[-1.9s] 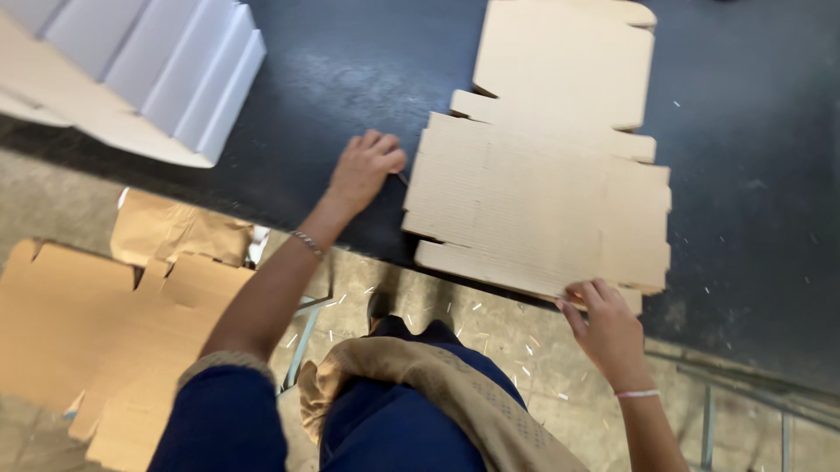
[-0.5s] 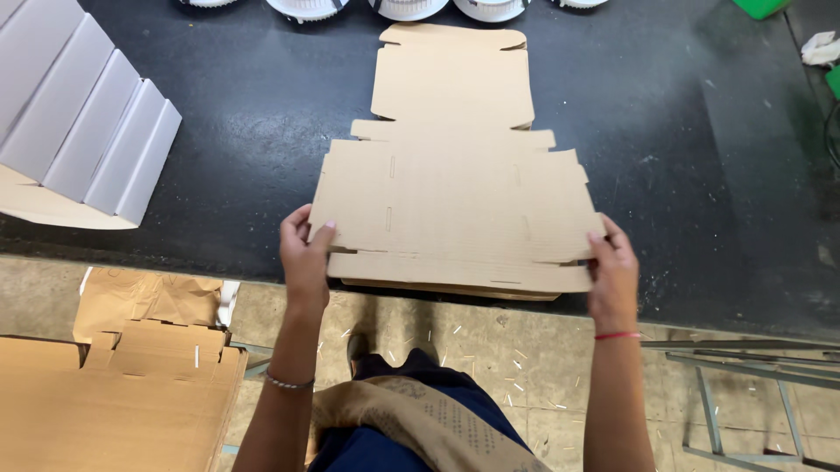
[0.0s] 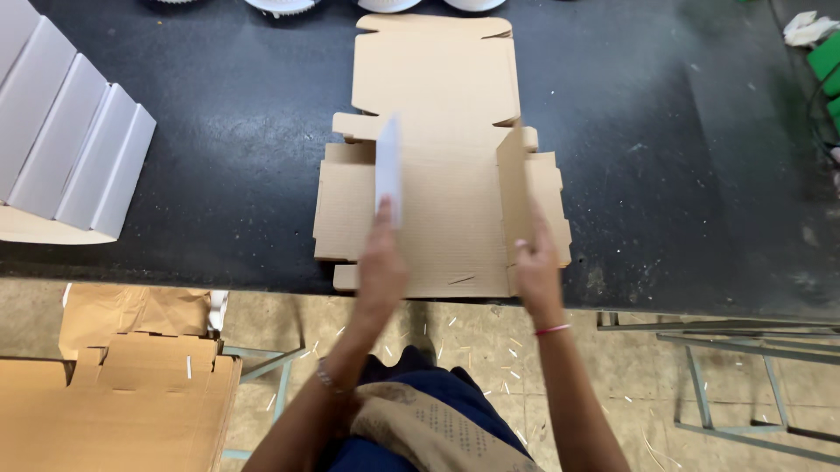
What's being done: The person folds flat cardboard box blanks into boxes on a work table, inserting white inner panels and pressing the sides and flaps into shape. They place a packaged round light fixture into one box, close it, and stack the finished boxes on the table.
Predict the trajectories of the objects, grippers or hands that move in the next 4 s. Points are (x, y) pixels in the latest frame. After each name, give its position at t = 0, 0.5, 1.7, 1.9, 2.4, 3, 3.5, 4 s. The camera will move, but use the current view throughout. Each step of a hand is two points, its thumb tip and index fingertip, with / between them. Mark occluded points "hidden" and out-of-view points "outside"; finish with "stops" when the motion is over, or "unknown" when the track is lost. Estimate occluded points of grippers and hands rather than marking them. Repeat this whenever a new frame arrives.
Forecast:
left hand: (388, 248)/(382, 203) (448, 265)/(425, 226) (414, 137)/(411, 129) (392, 101)/(393, 120) (281, 152)/(299, 148) (413, 302)/(407, 271) (422, 271)/(408, 229) (349, 225)/(333, 182)
right hand: (519, 246)/(527, 210) (441, 258)/(461, 227) (454, 148)/(459, 134) (473, 116)/(470, 128) (592, 177)/(549, 181) (445, 313)/(458, 286) (402, 339)/(410, 282) (399, 342)/(409, 282)

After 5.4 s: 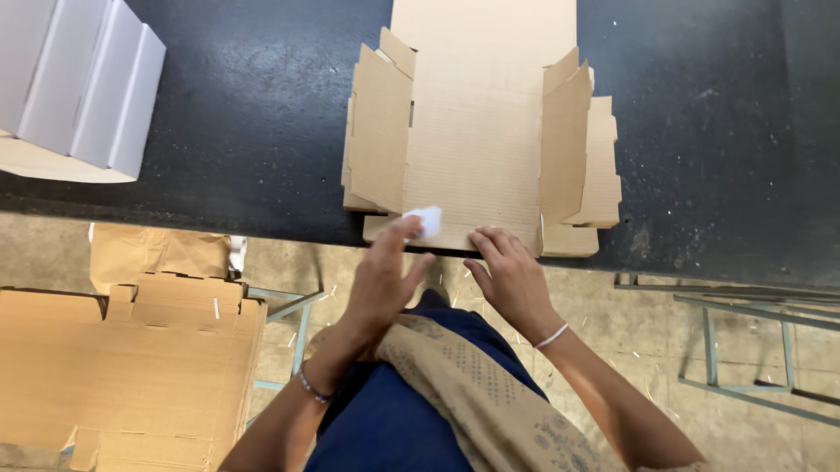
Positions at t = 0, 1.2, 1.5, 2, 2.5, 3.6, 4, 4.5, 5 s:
brown and white cardboard box blank: (476, 125) (473, 103) (462, 127) (451, 140) (448, 141) (469, 103) (473, 114) (470, 110) (463, 104)
left hand: (428, 253)/(412, 215) (265, 95)/(289, 84) (330, 52)/(383, 56) (343, 71)/(388, 83) (349, 68)/(399, 81) (418, 115)/(397, 66) (449, 108)/(403, 76) (427, 111)/(405, 79) (415, 119)/(402, 80)
right hand: (467, 262)/(473, 235) (482, 217)/(475, 210) (466, 264)/(463, 255) (525, 202)/(526, 184) (532, 103)/(524, 105) (485, 227)/(449, 213) (480, 229)/(474, 224) (468, 236)/(461, 212) (457, 228)/(450, 211)

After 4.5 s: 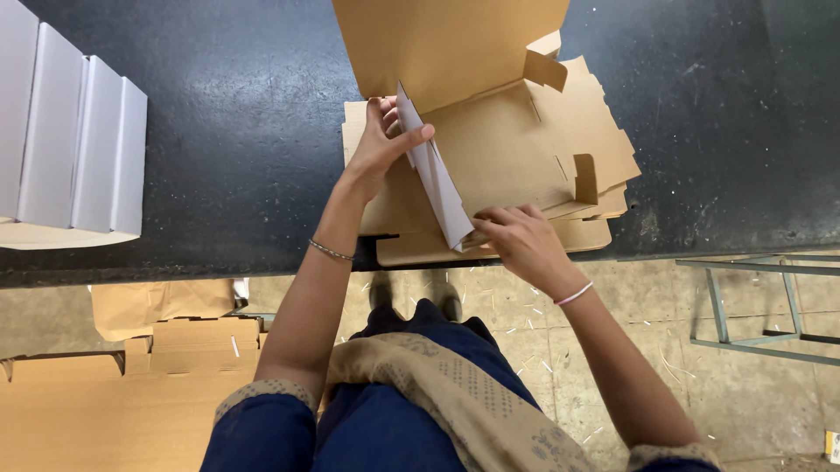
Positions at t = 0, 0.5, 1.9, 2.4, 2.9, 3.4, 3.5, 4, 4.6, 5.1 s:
left hand: (429, 129)/(400, 97) (419, 139)/(397, 98) (443, 131)/(395, 101) (437, 139)/(393, 105) (460, 130)/(386, 98) (423, 131)/(371, 82) (424, 131)/(367, 97) (480, 195)/(471, 176) (404, 120)/(417, 107) (489, 263)/(486, 233)
right hand: (485, 245)/(474, 222) (473, 239)/(463, 223) (473, 238)/(463, 212) (478, 233)/(442, 179) (476, 240)/(492, 220) (441, 230)/(456, 198) (459, 225)/(460, 203) (497, 205)/(499, 190) (471, 225)/(465, 198) (601, 230)/(573, 200)

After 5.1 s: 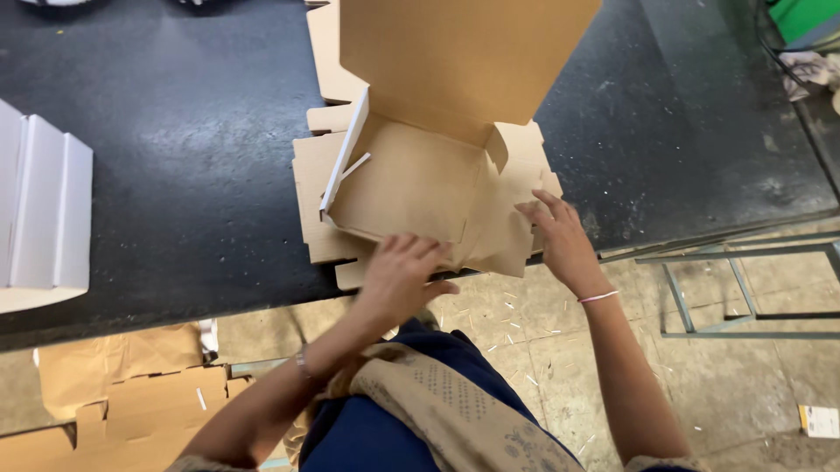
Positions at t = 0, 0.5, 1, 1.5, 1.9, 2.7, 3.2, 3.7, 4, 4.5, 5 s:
brown and white cardboard box blank: (427, 144) (403, 122) (393, 115) (453, 138) (453, 136) (457, 136) (443, 126) (450, 126) (447, 134) (450, 128) (449, 139)
left hand: (446, 273)/(440, 246) (343, 222)/(352, 199) (351, 212)/(357, 202) (388, 216)/(379, 210) (433, 241)/(406, 204) (403, 221)/(407, 216) (405, 200)/(405, 174) (405, 193)/(410, 168) (429, 203)/(418, 194) (438, 200)/(428, 201) (415, 238)/(419, 219)
right hand: (547, 232)/(518, 207) (473, 219)/(465, 189) (463, 208)/(456, 195) (494, 227)/(486, 204) (497, 216)/(471, 193) (498, 221)/(464, 200) (476, 175)/(451, 166) (460, 174)/(449, 153) (453, 203)/(455, 181) (458, 199)/(464, 192) (500, 143)/(482, 131)

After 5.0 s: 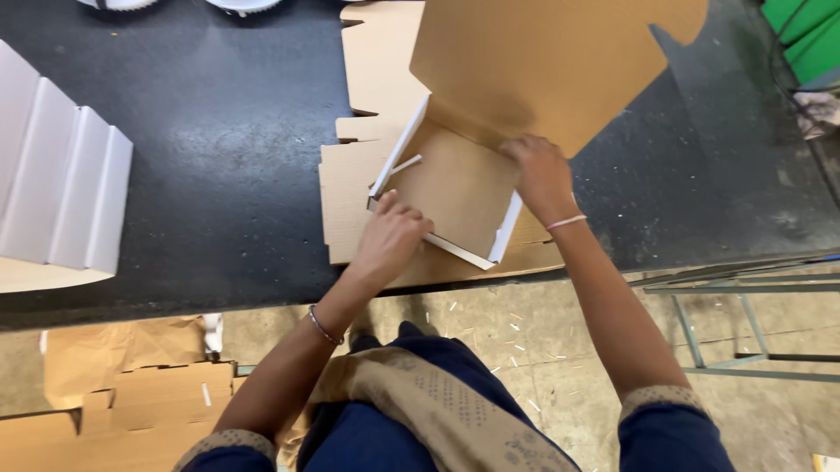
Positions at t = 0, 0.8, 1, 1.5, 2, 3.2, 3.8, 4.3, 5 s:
brown and white cardboard box blank: (466, 155) (461, 160) (467, 160) (467, 167) (551, 157) (405, 188) (200, 403) (133, 469) (147, 447)
thin cardboard scrap strip: (407, 164) (531, 222) (562, 236) hidden hidden hidden hidden hidden hidden
left hand: (427, 248)/(432, 230) (434, 256)/(440, 255) (459, 260)/(471, 249) (404, 219)/(410, 219) (318, 243)/(302, 216) (326, 241)/(331, 239) outside outside (327, 303)/(298, 285)
right hand: (516, 162)/(498, 149) (577, 254)/(586, 250) (563, 238)/(580, 230) (544, 226)/(548, 223) (626, 223)/(625, 213) (509, 208)/(508, 197) (308, 358)/(311, 343) (213, 417)/(214, 391) (495, 265)/(496, 251)

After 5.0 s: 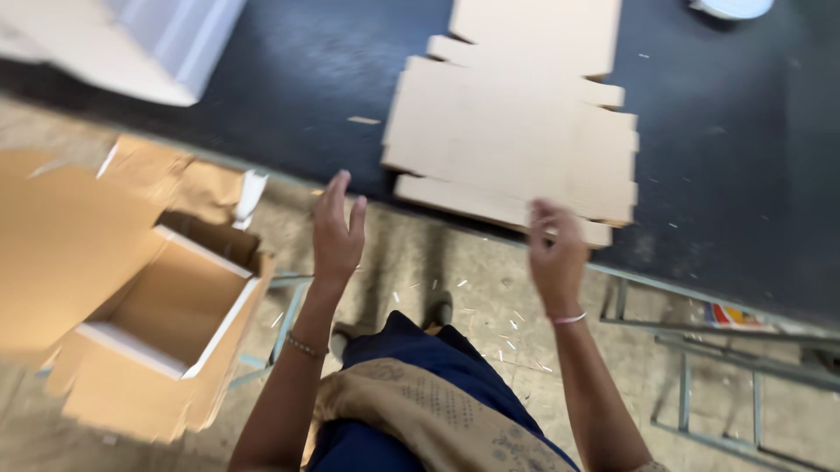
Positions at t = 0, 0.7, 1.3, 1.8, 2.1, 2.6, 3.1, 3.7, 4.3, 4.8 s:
left hand: (361, 200)/(341, 175) (392, 143)/(371, 131) (418, 161)/(413, 139) (505, 217)/(489, 173) (472, 101)/(468, 112) (470, 78)/(465, 45) (494, 81)/(493, 74) (426, 23)/(444, 36) (474, 244)/(470, 209) (468, 202)/(471, 174)
right hand: (528, 222)/(534, 209) (605, 199)/(621, 192) (598, 206)/(600, 196) (499, 204)/(523, 182) (598, 143)/(575, 141) (560, 120)/(590, 104) (542, 99)/(546, 94) (661, 95)/(609, 101) (495, 255)/(512, 234) (451, 269)/(469, 214)

